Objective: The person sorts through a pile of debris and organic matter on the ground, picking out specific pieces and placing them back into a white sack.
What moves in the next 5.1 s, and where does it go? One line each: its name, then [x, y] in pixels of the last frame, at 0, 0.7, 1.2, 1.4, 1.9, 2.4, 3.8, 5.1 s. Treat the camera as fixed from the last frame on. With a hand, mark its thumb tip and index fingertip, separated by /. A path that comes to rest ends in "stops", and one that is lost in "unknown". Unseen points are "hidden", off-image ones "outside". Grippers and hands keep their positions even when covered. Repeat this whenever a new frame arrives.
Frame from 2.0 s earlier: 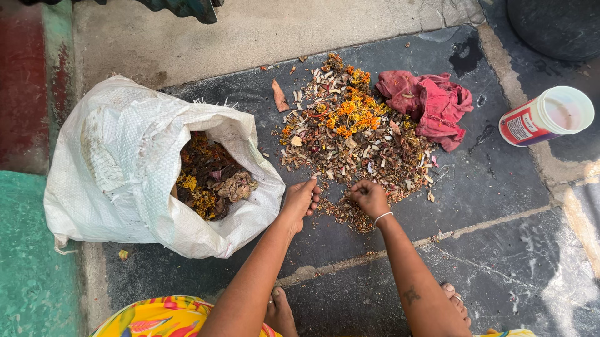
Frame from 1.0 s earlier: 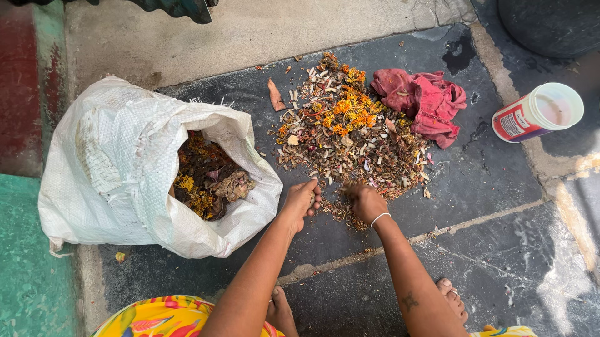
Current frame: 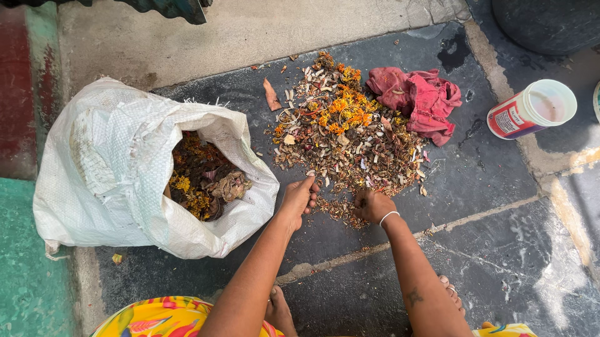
left hand: [313, 177]/[316, 191] [313, 177]/[314, 193] [313, 177]/[315, 192] [311, 177]/[313, 192] [308, 179]/[310, 193] [307, 178]/[309, 193] [306, 179]/[281, 161] [324, 184]/[308, 166]
right hand: [356, 213]/[358, 207] [355, 197]/[357, 198] [346, 209]/[348, 206] [354, 189]/[355, 188] [343, 188]/[344, 187] [336, 190]/[338, 186] [327, 201]/[318, 178] [337, 194]/[339, 190]

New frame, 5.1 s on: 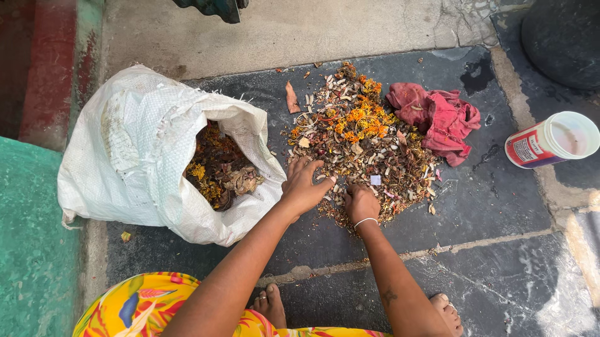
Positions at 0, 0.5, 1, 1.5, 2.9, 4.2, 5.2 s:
right hand: [346, 196]/[348, 191] [347, 199]/[349, 195] [363, 186]/[365, 178] [374, 176]/[372, 174] [345, 184]/[351, 179] [364, 184]/[365, 175] [368, 197]/[370, 198]

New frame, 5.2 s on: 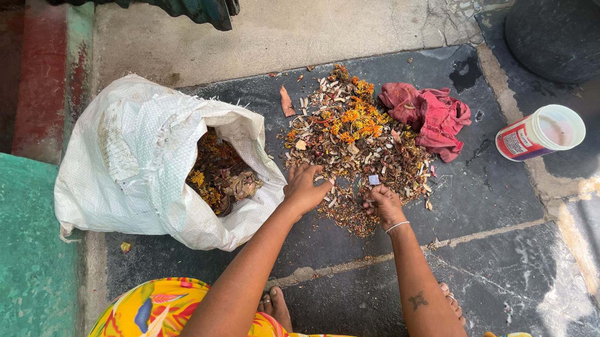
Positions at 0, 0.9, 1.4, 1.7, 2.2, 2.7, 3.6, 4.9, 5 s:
left hand: [333, 183]/[320, 167] [335, 179]/[327, 166] [320, 163]/[316, 156] [321, 166]/[315, 160] [327, 170]/[319, 163] stops
right hand: [365, 194]/[367, 196] [359, 176]/[349, 177] [332, 194]/[332, 180] [351, 200]/[352, 193] [370, 179]/[356, 182] [370, 182]/[365, 185] [367, 183]/[372, 187] [364, 185]/[360, 180] [365, 184]/[361, 181]

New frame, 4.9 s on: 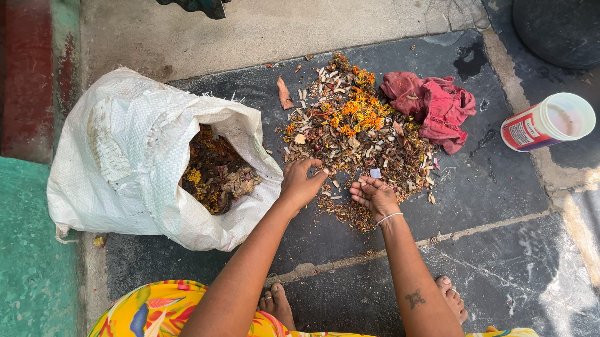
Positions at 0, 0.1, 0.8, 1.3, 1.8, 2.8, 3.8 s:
right hand: [364, 182]/[360, 178] [364, 181]/[360, 179] [367, 184]/[363, 178] [384, 185]/[383, 181] [364, 194]/[365, 190] [359, 188]/[360, 185] [356, 188]/[357, 185]

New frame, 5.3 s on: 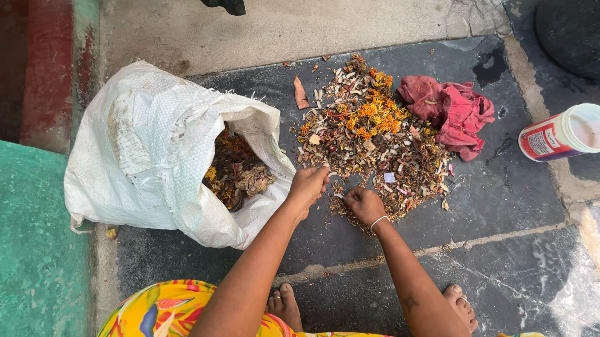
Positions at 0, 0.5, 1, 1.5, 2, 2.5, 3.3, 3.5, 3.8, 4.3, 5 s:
white woven sack: [174, 156] [174, 156] [174, 156] [174, 156] [174, 156] [178, 156] [181, 153] [181, 153] [181, 153] [184, 157] [183, 143]
small lavender paper square: [389, 177] [389, 177] [389, 177] [389, 177] [389, 177] [389, 177] [364, 187] [361, 185] [362, 186] [372, 186] [372, 186]
small heap of fine brown debris: [366, 214] [366, 214] [366, 214] [366, 214] [366, 214] [366, 214] [355, 205] [352, 204] [341, 194] [367, 206] [367, 206]
left hand: [327, 166]/[326, 183] [328, 166]/[327, 183] [330, 167]/[329, 182] [330, 166]/[329, 182] [323, 162]/[329, 179] [288, 149]/[287, 165] [331, 180]/[320, 158] [331, 184]/[320, 164] [320, 190]/[312, 172] [265, 196]/[265, 186] [259, 175]/[259, 156]
right hand: [350, 198]/[350, 199] [341, 197]/[343, 193] [349, 193]/[351, 194] [346, 198]/[348, 196] [345, 182]/[348, 178] [395, 165]/[395, 158] [374, 191]/[372, 174] [373, 192]/[367, 182] [343, 200]/[338, 190] [327, 205]/[325, 194] [258, 202]/[255, 186]

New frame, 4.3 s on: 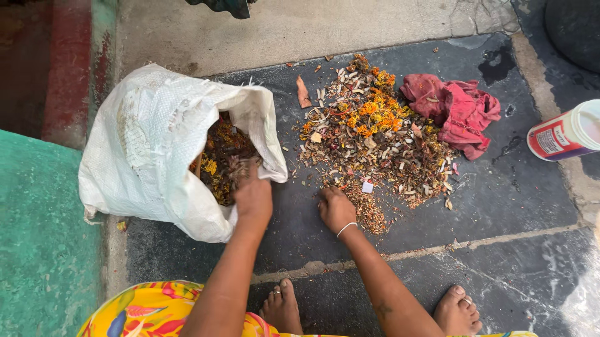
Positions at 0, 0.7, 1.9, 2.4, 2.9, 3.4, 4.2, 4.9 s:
white woven sack: [180, 152] [181, 139] [177, 153] stops
small heap of fine brown debris: [367, 208] [367, 208] [355, 223] [368, 219] stops
left hand: [259, 192]/[260, 182] [252, 171]/[253, 152] [311, 213]/[315, 194] [345, 213]/[343, 194] [359, 208]/[355, 191] [355, 210]/[350, 190] [358, 206]/[356, 187] [360, 213]/[358, 193]
right hand: [322, 203]/[320, 193] [255, 199]/[253, 184] [371, 217]/[364, 211] [371, 190]/[378, 178] [389, 187]/[391, 184] [381, 199]/[383, 193] [398, 196]/[398, 188] [390, 191]/[392, 189]

